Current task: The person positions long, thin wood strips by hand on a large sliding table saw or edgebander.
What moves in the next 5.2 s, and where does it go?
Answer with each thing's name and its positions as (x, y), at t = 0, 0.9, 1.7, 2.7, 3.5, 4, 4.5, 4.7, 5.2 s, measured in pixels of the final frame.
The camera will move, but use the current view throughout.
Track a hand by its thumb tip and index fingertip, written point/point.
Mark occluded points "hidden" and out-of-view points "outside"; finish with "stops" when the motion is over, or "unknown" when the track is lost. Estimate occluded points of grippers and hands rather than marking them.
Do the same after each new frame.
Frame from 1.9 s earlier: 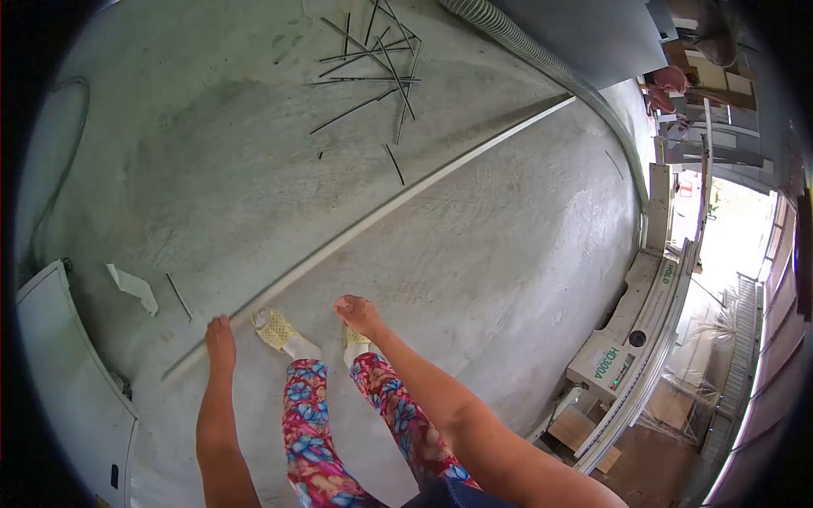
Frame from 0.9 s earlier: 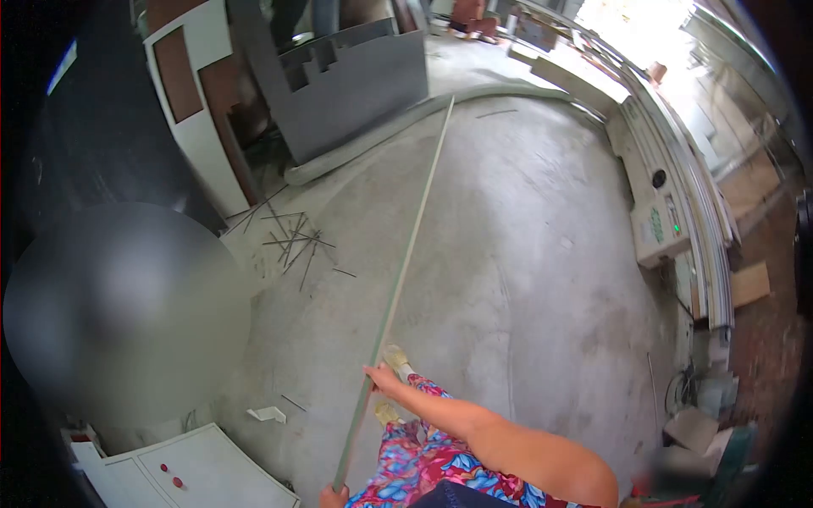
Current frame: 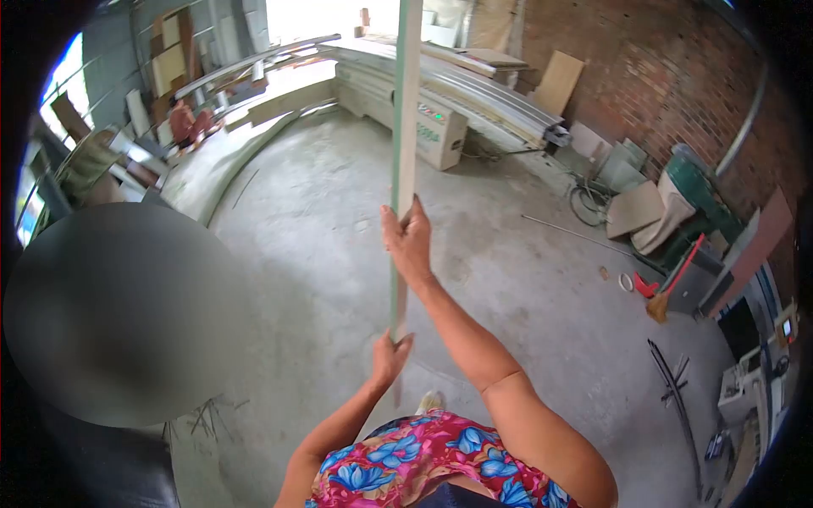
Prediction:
long thin wood strip: (404, 152) (484, 112) (518, 104) (514, 94) (513, 93) (504, 87) (507, 73) stops
left hand: (414, 340)/(401, 334) (504, 117)/(502, 120) (532, 111)/(531, 115) (507, 90)/(507, 95) (476, 87)/(474, 88) (455, 83)/(444, 83) (444, 82)/(438, 94) (445, 82)/(438, 94) (453, 83)/(447, 95)
right hand: (383, 211)/(391, 202) (540, 203)/(545, 200) (566, 156)/(570, 155) (549, 115)/(552, 111) (539, 110)/(542, 109) (529, 101)/(533, 99) (499, 102)/(501, 94) (500, 105)/(501, 96) (509, 109)/(508, 101)

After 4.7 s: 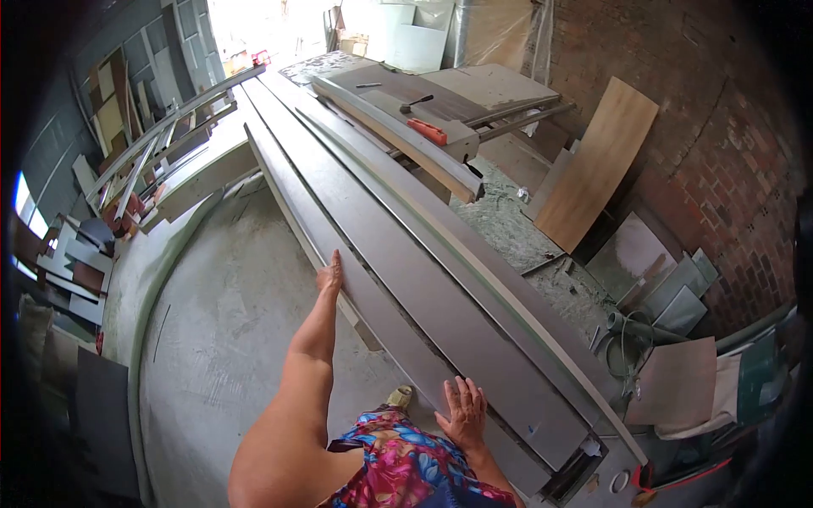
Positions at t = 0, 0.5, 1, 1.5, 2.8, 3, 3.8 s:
metal sliding saw table: (384, 241) (398, 251) (410, 274) (423, 292) (446, 329) (448, 333) (460, 336)
left hand: (336, 249)/(330, 274) (348, 264)/(341, 289) (371, 294)/(362, 318) (400, 328)/(395, 353) (466, 406)/(457, 423) (475, 418)/(467, 433) (378, 315)/(386, 335)
right hand: (439, 415)/(449, 383) (458, 434)/(467, 405) (487, 464)/(498, 438) (514, 484)/(527, 459) outside/(586, 497) outside/(588, 502) (598, 507)/(608, 507)

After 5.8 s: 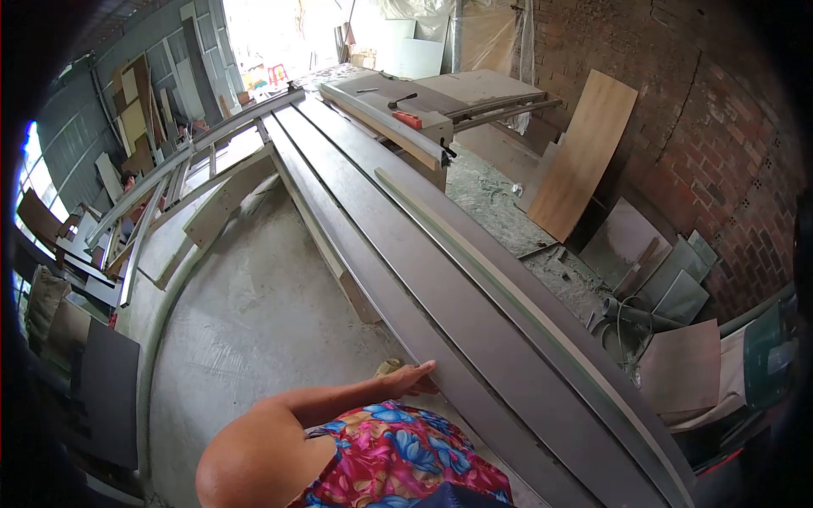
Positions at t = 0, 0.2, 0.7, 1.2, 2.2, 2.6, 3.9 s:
metal sliding saw table: hidden (456, 304) (509, 365) (567, 423) (541, 400) (501, 363) (489, 342)

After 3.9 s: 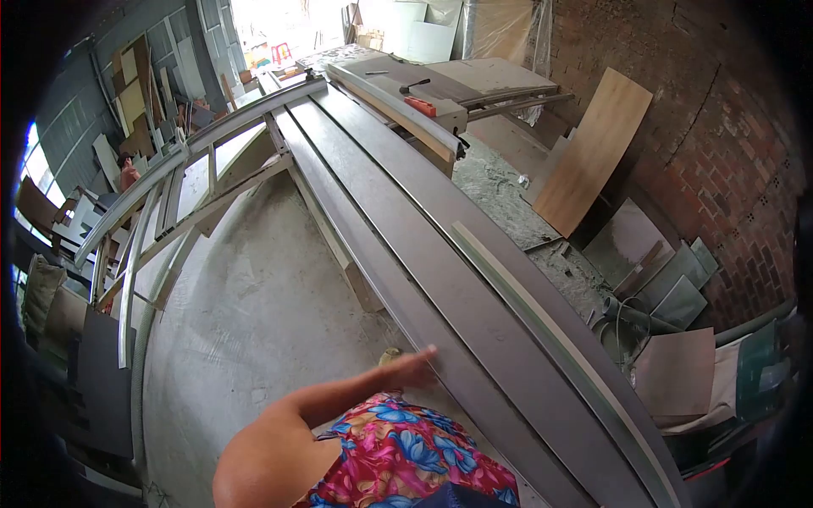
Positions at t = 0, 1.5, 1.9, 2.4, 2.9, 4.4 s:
long thin wood strip: (607, 394) (607, 394) (607, 394) (607, 394) (612, 400) (527, 299)
metal sliding saw table: (495, 343) (495, 339) (503, 345) (501, 344) (503, 346) (470, 307)
left hand: (421, 337)/(431, 352) (393, 298)/(397, 313) (401, 307)/(405, 322) (405, 314)/(409, 328) (404, 315)/(407, 331) (368, 247)/(345, 254)
right hand: (604, 506)/outside (574, 458)/(593, 456) (582, 465)/(600, 463) (616, 408)/(637, 399) (600, 384)/(607, 376) (575, 358)/(583, 348)

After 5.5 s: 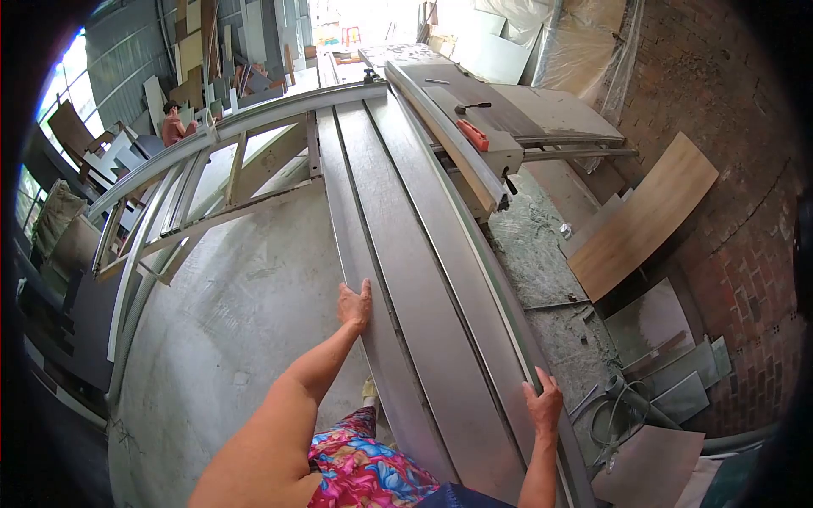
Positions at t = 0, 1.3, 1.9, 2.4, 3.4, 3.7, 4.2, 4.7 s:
long thin wood strip: (489, 269) (462, 225) (477, 263) (488, 284) (478, 268) (477, 266) (471, 261) (462, 245)
metal sliding saw table: (445, 349) (439, 341) (451, 362) (450, 374) (449, 360) (447, 356) (439, 340) (432, 324)
right hand: (531, 383)/(539, 368) (495, 314)/(504, 300) (531, 422)/(550, 403) (554, 460)/(562, 453) (547, 448)/(556, 441) (545, 439)/(553, 431) (536, 420)/(544, 410) (522, 393)/(532, 383)

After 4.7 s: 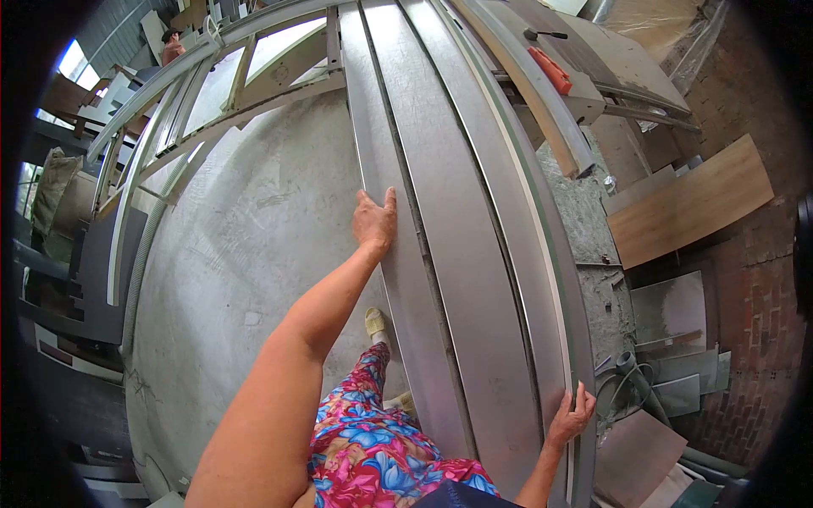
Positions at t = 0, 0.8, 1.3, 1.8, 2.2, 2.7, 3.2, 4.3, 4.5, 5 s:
long thin wood strip: (536, 203) (523, 172) (517, 138) (509, 116) (505, 103) (497, 88) (492, 80) (468, 43) (462, 39) (459, 33)
metal sliding saw table: (485, 298) (473, 254) (462, 224) (450, 194) (444, 172) (441, 152) (432, 129) (416, 86) (411, 80) (406, 68)
left hand: (391, 191)/(364, 197) (381, 154)/(357, 163) (378, 139)/(354, 147) (376, 124)/(353, 134) (374, 112)/(352, 122) (372, 95)/(351, 104) (369, 78)/(349, 88) (362, 46)/(343, 55) (360, 42)/(342, 50) (358, 35)/(341, 42)
right hand: (569, 393)/(581, 384) (561, 312)/(571, 299) (557, 249)/(567, 238) (549, 212)/(560, 202) (542, 185)/(552, 175) (529, 153)/(539, 146) (517, 130)/(527, 124) (486, 78)/(494, 71) (481, 71)/(489, 64) (475, 59)/(482, 53)

